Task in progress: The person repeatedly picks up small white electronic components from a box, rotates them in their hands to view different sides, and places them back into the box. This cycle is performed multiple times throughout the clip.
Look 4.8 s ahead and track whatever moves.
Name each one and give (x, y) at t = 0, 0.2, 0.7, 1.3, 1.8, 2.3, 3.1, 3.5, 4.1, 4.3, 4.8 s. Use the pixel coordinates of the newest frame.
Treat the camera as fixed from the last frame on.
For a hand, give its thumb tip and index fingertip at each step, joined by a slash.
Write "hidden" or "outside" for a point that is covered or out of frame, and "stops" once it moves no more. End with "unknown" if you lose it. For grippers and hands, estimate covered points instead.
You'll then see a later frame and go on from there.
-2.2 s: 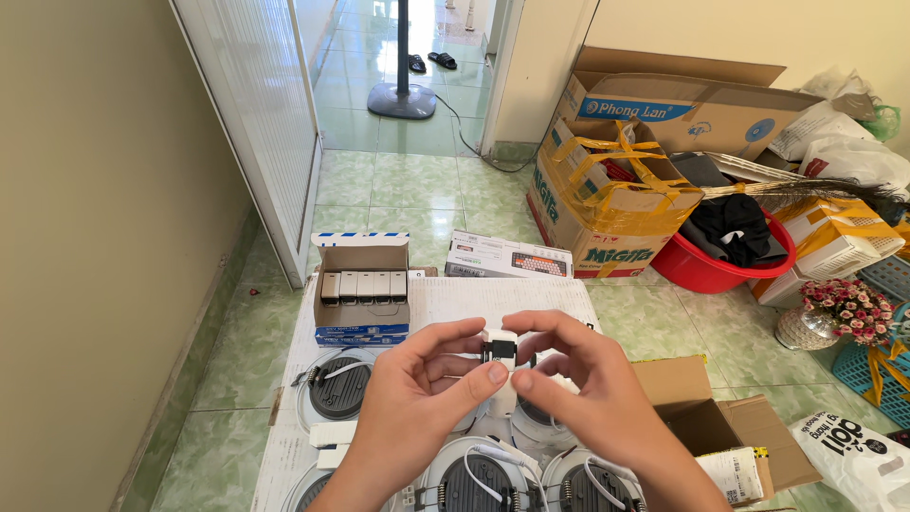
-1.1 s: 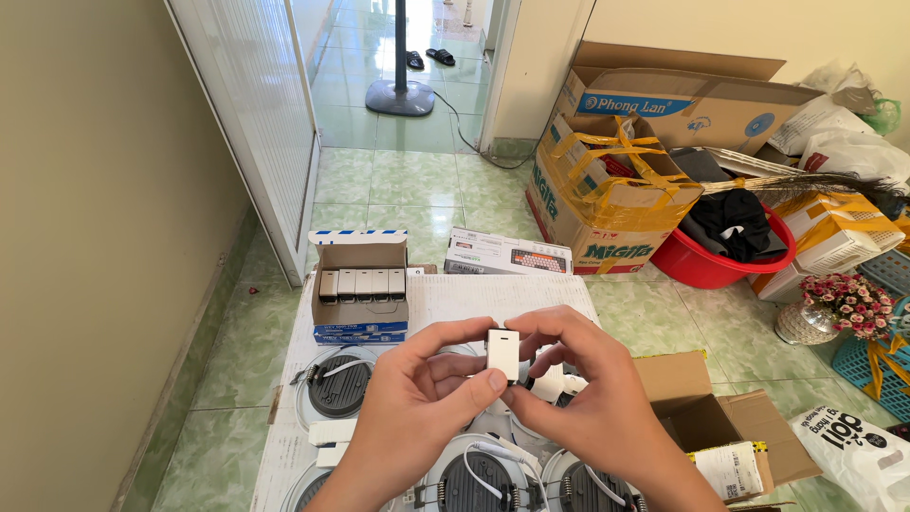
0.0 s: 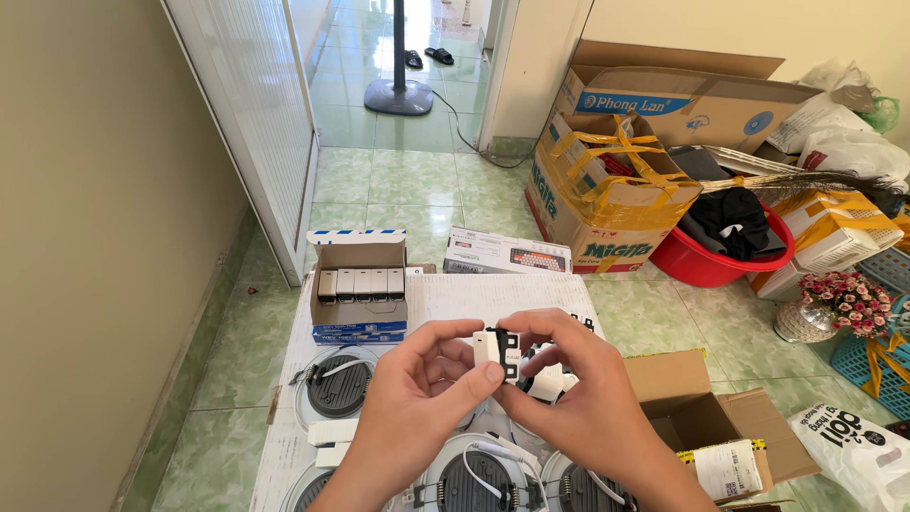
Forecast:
white and black switch module: (496, 354) (494, 355) (497, 358) (504, 355) (498, 358) (503, 355) (500, 359) (506, 356) (485, 376) (482, 375) (488, 365)
left hand: (494, 368)/(486, 332) (487, 365)/(483, 334) (486, 365)/(487, 335) (486, 364)/(489, 341) (496, 376)/(488, 331) (492, 371)/(485, 345) (491, 373)/(491, 344) (486, 367)/(496, 345) (481, 357)/(488, 366) (476, 353)/(471, 378) (491, 377)/(482, 364)
right hand: (497, 380)/(497, 329) (492, 385)/(501, 324) (485, 391)/(494, 332) (498, 385)/(508, 328) (498, 384)/(497, 328) (500, 380)/(502, 328) (488, 390)/(493, 326) (499, 386)/(501, 328) (489, 405)/(487, 344) (479, 407)/(481, 348) (490, 392)/(486, 339)

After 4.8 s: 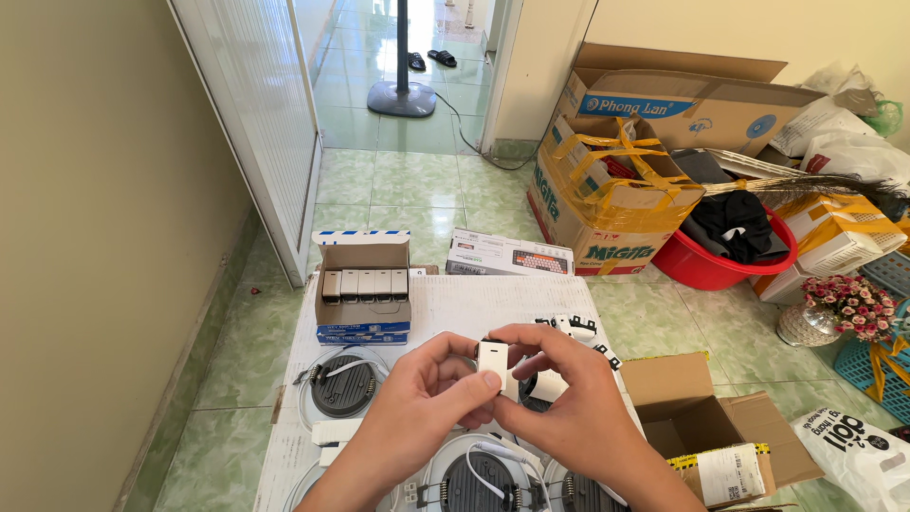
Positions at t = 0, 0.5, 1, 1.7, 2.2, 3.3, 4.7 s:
white and black switch module: (492, 366) (486, 370) (454, 372) (335, 300) (343, 300) (329, 310) (329, 310)
white and black switch module: (563, 326) (563, 326) (563, 326) (563, 326) (563, 326) (563, 326) (508, 348)
left hand: (495, 378)/(485, 365) (483, 360)/(482, 374) (454, 389)/(443, 371) (318, 331)/(303, 303) (332, 337)/(318, 307) (300, 351)/(289, 354) (494, 357)/(512, 330)
right hand: (494, 392)/(490, 340) (490, 405)/(483, 346) (466, 405)/(457, 348) (341, 316)/(344, 279) (348, 321)/(349, 299) (554, 288)/(535, 292) (497, 395)/(498, 332)

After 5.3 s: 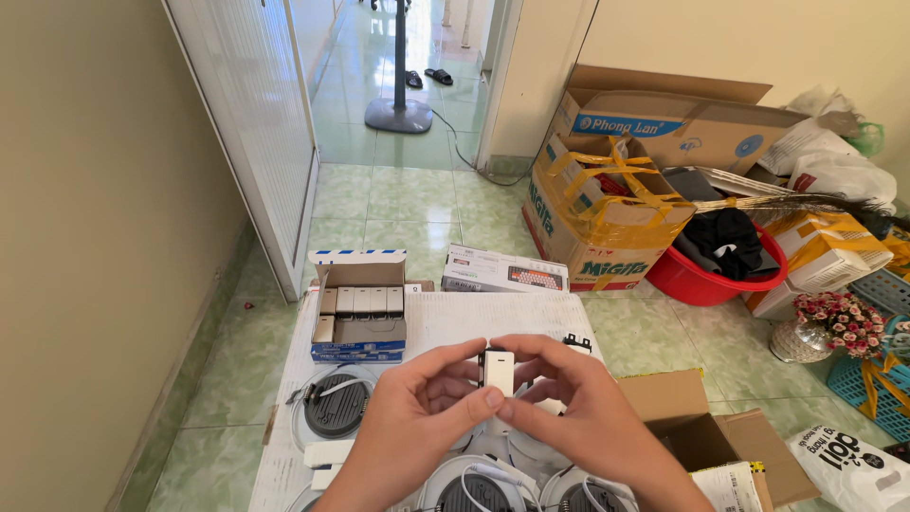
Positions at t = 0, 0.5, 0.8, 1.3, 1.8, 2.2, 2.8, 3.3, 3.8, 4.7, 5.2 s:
right hand: (495, 404)/(489, 347) (507, 403)/(496, 356) (502, 402)/(500, 356) (507, 394)/(493, 359) (505, 392)/(494, 363) (496, 404)/(497, 349) (508, 392)/(499, 363) (499, 406)/(502, 360) (508, 391)/(491, 360) (495, 414)/(502, 356) (492, 412)/(491, 357)

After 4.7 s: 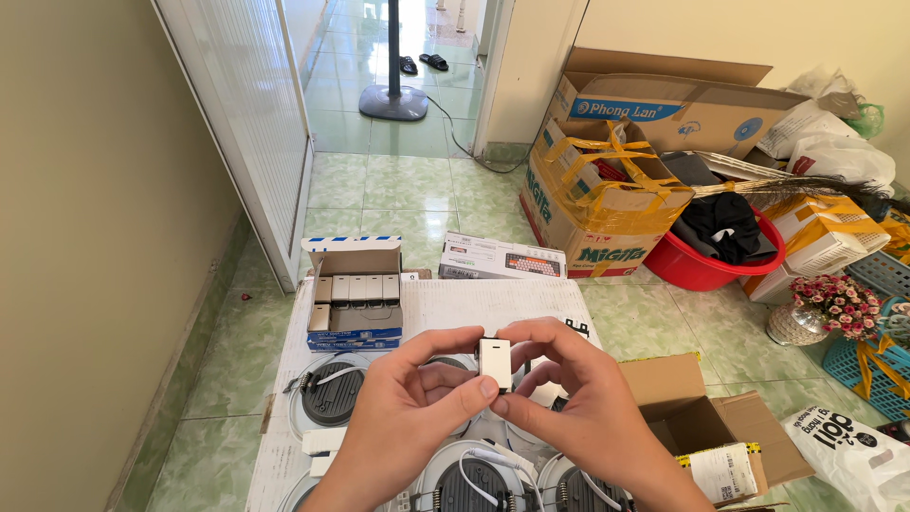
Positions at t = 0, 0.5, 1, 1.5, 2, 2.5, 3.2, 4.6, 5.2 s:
left hand: (492, 386)/(487, 336) (492, 386)/(490, 339) (486, 378)/(483, 338) (478, 372)/(478, 335) (473, 368)/(484, 338) (495, 388)/(479, 335) (490, 383)/(484, 343) (482, 376)/(487, 352) (481, 371)/(492, 368)

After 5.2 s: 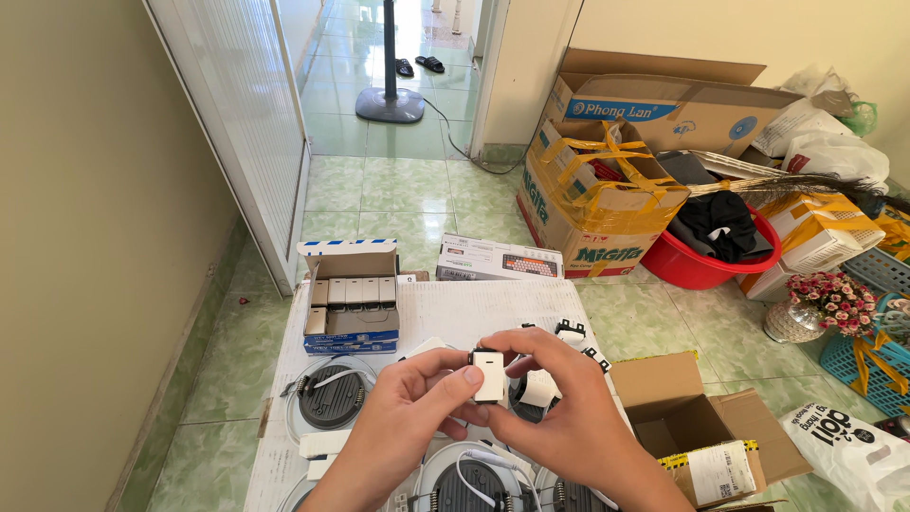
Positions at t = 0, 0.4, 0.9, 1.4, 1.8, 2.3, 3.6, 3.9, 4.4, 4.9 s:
white and black switch module: (486, 377) (477, 387) (483, 374) (474, 385) (474, 383) (362, 341) (334, 318) stops
white and black switch module: (570, 331) (570, 331) (570, 331) (570, 331) (570, 331) (570, 331) (570, 331) (570, 331) (570, 324) (499, 358)
left hand: (478, 373)/(490, 369) (472, 367)/(478, 384) (483, 389)/(484, 372) (467, 365)/(477, 386) (478, 393)/(475, 385) (319, 348)/(331, 365) (307, 340)/(292, 315) (303, 358)/(285, 372) (346, 378)/(318, 407) (476, 400)/(468, 319)
right hand: (493, 406)/(484, 348) (480, 416)/(472, 357) (483, 401)/(477, 347) (478, 414)/(472, 357) (471, 416)/(466, 360) (363, 369)/(352, 324) (375, 294)/(377, 290) (563, 288)/(540, 290) (577, 344)/(561, 320) (502, 379)/(498, 330)

